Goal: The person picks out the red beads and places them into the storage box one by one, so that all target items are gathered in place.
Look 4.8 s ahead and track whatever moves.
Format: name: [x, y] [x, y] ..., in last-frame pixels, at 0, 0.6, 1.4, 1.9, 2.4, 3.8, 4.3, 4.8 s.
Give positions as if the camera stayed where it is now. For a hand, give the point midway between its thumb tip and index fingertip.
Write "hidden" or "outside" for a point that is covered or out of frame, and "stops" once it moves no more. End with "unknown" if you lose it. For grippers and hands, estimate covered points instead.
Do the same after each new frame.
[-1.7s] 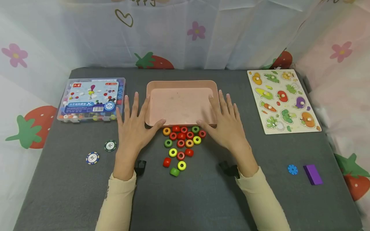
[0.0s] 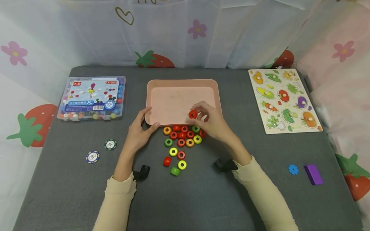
red bead: [193, 114] [188, 113] stops
red bead: [182, 135] [182, 135] [182, 135] [182, 136] [192, 116] stops
right hand: [188, 117] [186, 113] [180, 133] [180, 136] [189, 118] [199, 129] [200, 133] [201, 133]

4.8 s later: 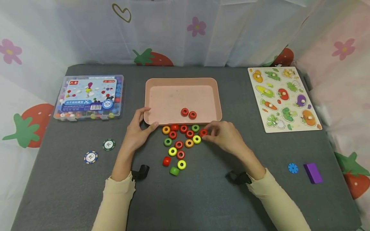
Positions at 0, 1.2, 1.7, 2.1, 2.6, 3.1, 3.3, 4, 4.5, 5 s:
red bead: [204, 133] [199, 114] stops
red bead: [190, 134] [190, 134] [190, 134] [190, 134] [189, 134] [189, 135] [189, 134] [195, 108] stops
right hand: [200, 133] [197, 115] [198, 113] [191, 129] [187, 133] [186, 133] [186, 132] [192, 108] [191, 107] [184, 127]

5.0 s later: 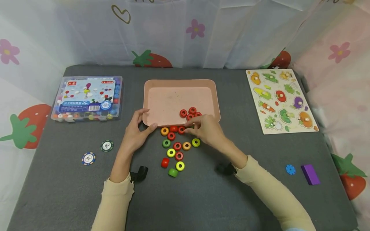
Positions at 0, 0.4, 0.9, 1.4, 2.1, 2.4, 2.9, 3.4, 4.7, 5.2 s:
red bead: [182, 130] [184, 136] [184, 127] [185, 115] [188, 103] stops
red bead: [177, 146] [177, 146] [177, 146] [177, 146] [177, 146] [177, 146] [177, 146] [187, 116] stops
red bead: [173, 129] [173, 129] [173, 129] [173, 129] [173, 129] [173, 129] [173, 129] [173, 129] [173, 129] [187, 131]
right hand: [183, 129] [181, 137] [183, 130] [181, 119] [180, 120] [176, 137] [176, 145] [184, 118] [172, 134] [181, 135]

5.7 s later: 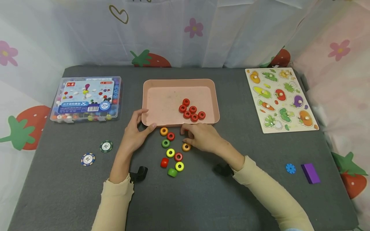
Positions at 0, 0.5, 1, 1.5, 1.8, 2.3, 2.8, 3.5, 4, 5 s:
red bead: [187, 132] [191, 130] [193, 131] [184, 128] [185, 116] [179, 118] stops
red bead: [171, 136] [171, 136] [171, 136] [171, 136] [171, 136] [171, 136] [171, 136] [172, 135] [186, 111] [188, 107]
right hand: [181, 136] [188, 131] [189, 132] [182, 129] [180, 117] [178, 117] [172, 133] [171, 135] [183, 112] [173, 128]

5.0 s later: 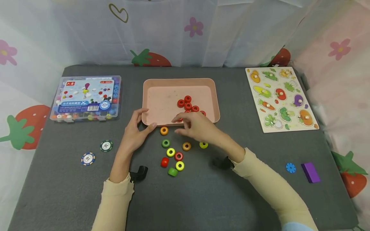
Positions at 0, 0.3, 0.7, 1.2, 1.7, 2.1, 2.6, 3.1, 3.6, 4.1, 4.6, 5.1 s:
red bead: [165, 162] [165, 162] [165, 164] [169, 129] [182, 110] [177, 113] stops
red bead: [179, 156] [179, 156] [179, 156] [179, 156] [179, 156] [179, 156] [179, 156] [178, 156] [183, 121] [185, 111] stops
right hand: [174, 127] [165, 155] [165, 160] [170, 128] [181, 110] [180, 110] [175, 132] [177, 154] [181, 124] [183, 110] [185, 109] [201, 100]

